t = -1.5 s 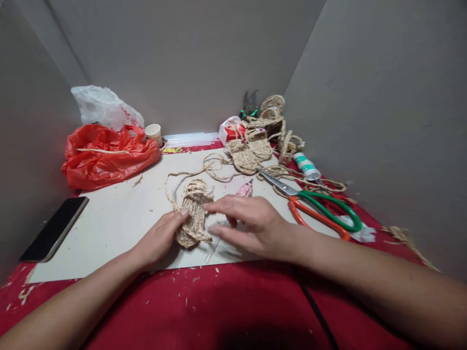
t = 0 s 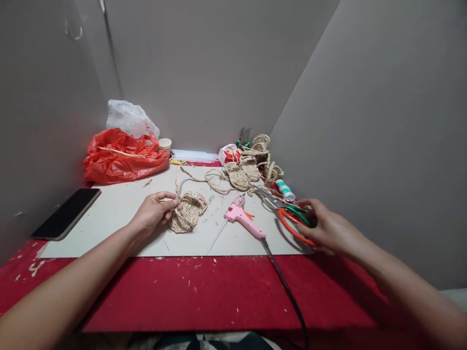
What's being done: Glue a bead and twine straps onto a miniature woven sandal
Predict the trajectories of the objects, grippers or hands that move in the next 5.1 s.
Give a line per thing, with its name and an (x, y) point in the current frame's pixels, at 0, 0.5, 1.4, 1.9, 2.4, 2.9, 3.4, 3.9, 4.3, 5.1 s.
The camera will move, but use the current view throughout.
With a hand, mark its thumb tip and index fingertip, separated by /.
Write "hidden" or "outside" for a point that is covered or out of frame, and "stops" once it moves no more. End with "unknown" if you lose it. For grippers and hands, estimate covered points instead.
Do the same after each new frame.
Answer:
miniature woven sandal with bead: (188, 212) (187, 213) (186, 213) (186, 211) (188, 211) (190, 210) (185, 213) (184, 214) (184, 215) (198, 219)
large scissors with orange and green handles: (287, 213) (267, 214) (228, 217) (222, 214) (278, 197) (290, 216) stops
length of straw twine: (187, 174) (187, 182) (190, 178) (173, 179) stops
left hand: (181, 202)/(177, 200) (180, 203)/(178, 203) (185, 206)/(184, 208) (182, 204)/(181, 207) (177, 200)/(175, 198) (179, 202)/(176, 202) (182, 205)/(178, 205) (183, 202)/(180, 210) (176, 225)/(170, 224) (193, 220)/(194, 213)

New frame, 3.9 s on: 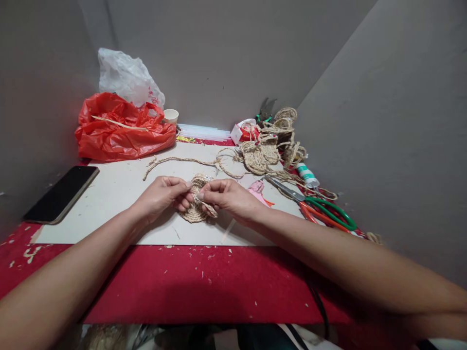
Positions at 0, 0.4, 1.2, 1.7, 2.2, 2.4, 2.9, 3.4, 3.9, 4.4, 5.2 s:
miniature woven sandal with bead: (196, 200) (196, 200) (215, 208) (223, 211) (220, 206) (225, 208) (221, 212) (218, 215) (220, 216) (227, 193) (252, 215)
left hand: (195, 186)/(191, 195) (185, 211)/(179, 210) (209, 208)/(209, 200) (214, 218)/(218, 211) (210, 212)/(213, 211) (211, 213)/(215, 211) (212, 214)/(210, 200) (210, 217)/(215, 205) (215, 211)/(213, 197) (208, 195)/(196, 187) (221, 242)/(194, 230)
right hand: (194, 196)/(202, 201) (193, 202)/(202, 208) (212, 209)/(225, 216) (221, 211)/(230, 220) (225, 209)/(219, 210) (226, 211)/(216, 208) (227, 208)/(221, 209) (220, 209)/(217, 213) (217, 204)/(214, 210) (253, 179)/(244, 182) (270, 260)/(253, 245)

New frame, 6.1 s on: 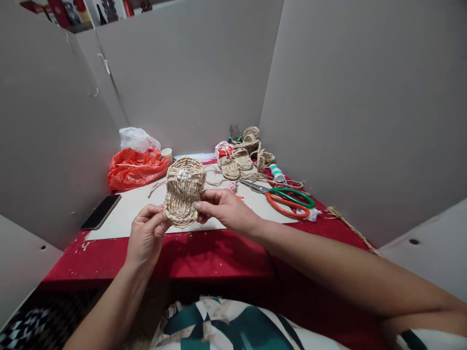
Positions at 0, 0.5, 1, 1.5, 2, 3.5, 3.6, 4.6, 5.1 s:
miniature woven sandal with bead: (184, 192) (187, 189) (190, 194) (187, 207) (187, 210) (185, 216) (184, 215) stops
pink hot glue gun: (233, 190) (233, 190) (233, 190) (233, 190) (233, 190) (233, 190) (233, 190) (246, 177) (229, 196)
left hand: (168, 211)/(160, 214) (177, 210)/(172, 211) (177, 216)/(178, 213) (182, 216)/(178, 208) (184, 220)/(185, 209) (179, 218)/(181, 211) (177, 217)/(181, 213) (162, 231)/(168, 221) (163, 234)/(170, 222)
right hand: (190, 206)/(195, 211) (182, 221)/(184, 207) (182, 214)/(182, 214) (188, 213)/(188, 218) (191, 216)/(188, 218) (185, 217)/(182, 217) (187, 215)/(182, 214) (241, 181)/(243, 176) unknown

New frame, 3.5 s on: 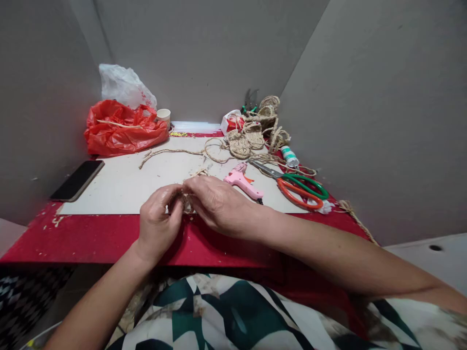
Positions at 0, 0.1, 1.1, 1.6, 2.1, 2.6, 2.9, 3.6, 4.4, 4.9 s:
miniature woven sandal with bead: (188, 199) (187, 197) (183, 193) (183, 192) (185, 192) (187, 192) (187, 193) (185, 194) (171, 193) (164, 201)
pink hot glue gun: (242, 183) (242, 183) (265, 151) (241, 170) (214, 192) (212, 195) (212, 197) (213, 193) (234, 161) (226, 184)
left hand: (179, 200)/(184, 191) (177, 198)/(182, 193) (156, 215)/(166, 204) (157, 218)/(168, 205) unknown
right hand: (189, 200)/(185, 201) (193, 199)/(187, 197) (262, 160)/(263, 153) unknown

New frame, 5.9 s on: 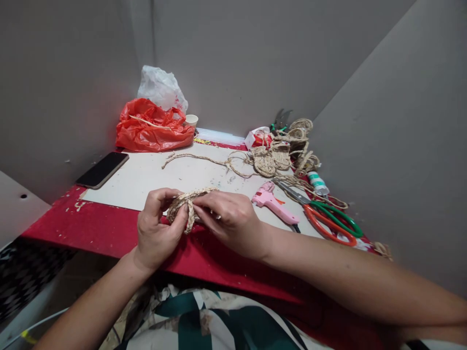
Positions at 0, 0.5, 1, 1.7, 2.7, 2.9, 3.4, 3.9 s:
miniature woven sandal with bead: (188, 207) (190, 210) (187, 207) (185, 204) (191, 218) (192, 218) (195, 218) (199, 225)
left hand: (183, 209)/(176, 196) (186, 215)/(180, 202) (182, 209)/(173, 199) (172, 196)/(157, 188) (185, 201)/(169, 193) (184, 199)/(169, 191) (185, 200)/(174, 190) (186, 201)/(181, 196)
right hand: (196, 208)/(190, 209) (197, 209)/(191, 215) (192, 202)/(199, 203) (199, 194)/(201, 188) (189, 202)/(189, 209) (191, 206)/(187, 207) (188, 203)/(188, 205) (188, 203)/(191, 207)

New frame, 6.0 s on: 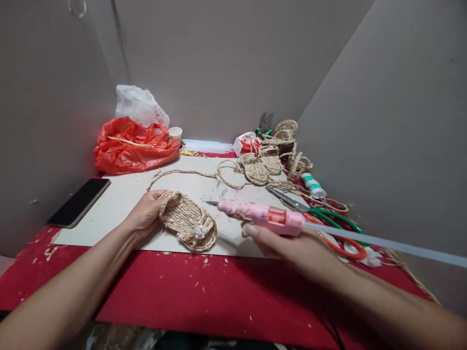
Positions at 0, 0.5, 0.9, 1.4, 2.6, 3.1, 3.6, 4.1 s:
pink hot glue gun: (261, 216) (226, 220) (226, 222) (228, 223) (231, 226) (227, 226) (242, 201) (251, 218)
left hand: (184, 203)/(182, 203) (190, 208)/(187, 211) (191, 208)/(188, 210) (190, 206)/(191, 208) (190, 206)/(191, 206) (190, 206)/(190, 210) (179, 198)/(179, 199) (174, 203)/(177, 200)
right hand: (245, 224)/(233, 217) (215, 227)/(229, 232) (213, 228)/(229, 232) (215, 227)/(229, 231) (219, 231)/(233, 236) (216, 234)/(230, 237) (241, 206)/(250, 208) (243, 198)/(241, 199)

